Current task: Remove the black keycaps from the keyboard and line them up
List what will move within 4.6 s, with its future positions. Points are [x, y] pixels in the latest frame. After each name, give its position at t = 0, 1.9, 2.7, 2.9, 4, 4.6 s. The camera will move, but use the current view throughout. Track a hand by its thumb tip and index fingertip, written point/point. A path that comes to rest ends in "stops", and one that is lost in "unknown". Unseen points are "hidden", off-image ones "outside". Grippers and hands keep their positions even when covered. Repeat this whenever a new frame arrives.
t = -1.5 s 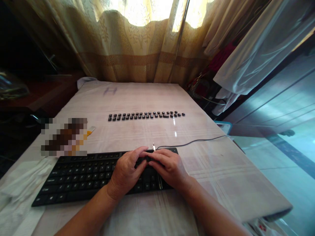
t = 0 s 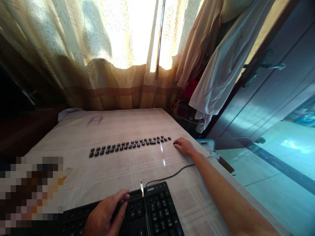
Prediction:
wire keycap puller with black handle: [146, 211] [146, 211] [146, 211] [146, 211] [148, 196] [173, 175]
left hand: [125, 208]/[127, 193] [126, 208]/[128, 192] [126, 205]/[130, 191] [126, 204]/[130, 192] [127, 205]/[132, 197] [128, 206]/[132, 198]
right hand: [175, 145]/[173, 144] [174, 138]/[172, 137] [176, 139]/[175, 135] [176, 140]/[174, 135] [146, 191]/[146, 191] [164, 184]/[164, 177]

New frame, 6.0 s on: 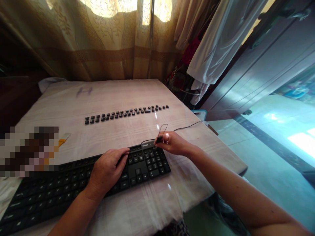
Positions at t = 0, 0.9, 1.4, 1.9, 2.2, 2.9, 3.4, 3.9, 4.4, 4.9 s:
wire keycap puller with black handle: [160, 138] [158, 142] [162, 140] [159, 143] [161, 141] [165, 137] [148, 149] [147, 150] [145, 155] [145, 154]
black keycap: hidden hidden hidden hidden hidden [154, 147] [133, 158] [129, 156] [126, 153] [127, 156]
right hand: [156, 145]/[155, 147] [156, 147]/[155, 148] [157, 146]/[155, 148] [156, 146]/[154, 148] [156, 145]/[156, 148] [158, 141]/[157, 144] [140, 155]/[137, 158] [144, 147]/[137, 146] [142, 150]/[135, 150] [127, 159]/[128, 157]

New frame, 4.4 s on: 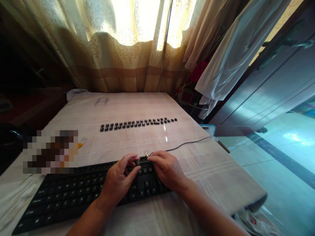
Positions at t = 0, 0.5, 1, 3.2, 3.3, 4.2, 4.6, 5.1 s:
wire keycap puller with black handle: [154, 167] [154, 166] [154, 165] [154, 165] [154, 165] [154, 165] [154, 165] [161, 164]
black keycap: [138, 163] [138, 165] [175, 128] [179, 119] stops
left hand: [138, 165]/[137, 157] [139, 169]/[140, 160] [132, 163]/[131, 152] unknown
right hand: [152, 161]/[146, 160] [138, 168]/[138, 167] [175, 130]/[173, 130] [179, 119]/[181, 118] [179, 120]/[181, 118] [152, 159]/[147, 158] [156, 159]/[150, 158] [160, 156]/[157, 158]

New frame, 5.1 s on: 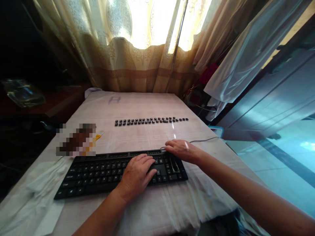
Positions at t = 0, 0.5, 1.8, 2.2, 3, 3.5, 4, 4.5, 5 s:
wire keycap puller with black handle: [171, 156] [180, 140] [181, 147] [181, 145] [181, 146] [190, 137] [174, 145] [171, 146] [166, 156]
black keycap: hidden hidden hidden hidden [178, 153] [178, 147] [162, 151] [152, 157] [149, 154]
left hand: [154, 170]/[155, 162] [153, 168]/[155, 161] [153, 168]/[156, 161] [154, 168]/[156, 161] [153, 168]/[155, 160] [153, 168]/[155, 160] [160, 163]/[158, 152] [152, 159]/[152, 155] [149, 157]/[148, 153]
right hand: [170, 150]/[166, 152] [174, 145]/[173, 144] [178, 152]/[176, 153] [178, 152]/[176, 153] [178, 151]/[177, 154] [185, 141]/[180, 144] [170, 149]/[166, 152] [165, 149]/[160, 149] [164, 153]/[157, 150]

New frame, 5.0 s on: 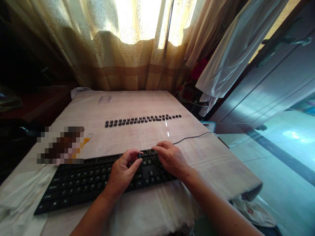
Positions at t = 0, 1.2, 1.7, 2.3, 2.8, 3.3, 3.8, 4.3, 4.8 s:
black keyboard: [107, 179] [107, 179] [107, 179] [107, 179] [107, 179] [122, 176] [127, 175] [154, 160] [157, 160]
wire keycap puller with black handle: [158, 156] [155, 161] [155, 161] [155, 161] [155, 161] [157, 161] [181, 146] [197, 133] [142, 141]
black keycap: [140, 155] [185, 115] [184, 116] stops
right hand: [156, 154]/[149, 151] [186, 117]/[183, 116] unknown

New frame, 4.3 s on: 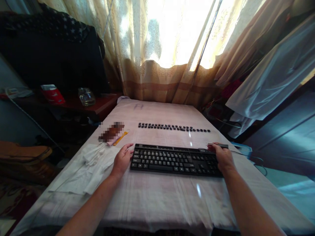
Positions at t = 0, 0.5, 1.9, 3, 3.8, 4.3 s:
wire keycap puller with black handle: [223, 146] [171, 139] [162, 138] [144, 151] [143, 147] [149, 142]
left hand: [129, 149]/[133, 144] [137, 136]/[138, 136] [137, 142]/[140, 142] stops
right hand: [212, 143]/[213, 144] [162, 139]/[164, 141] [155, 138]/[155, 137] [139, 152]/[139, 152] [139, 150]/[138, 150] [145, 145]/[142, 146]

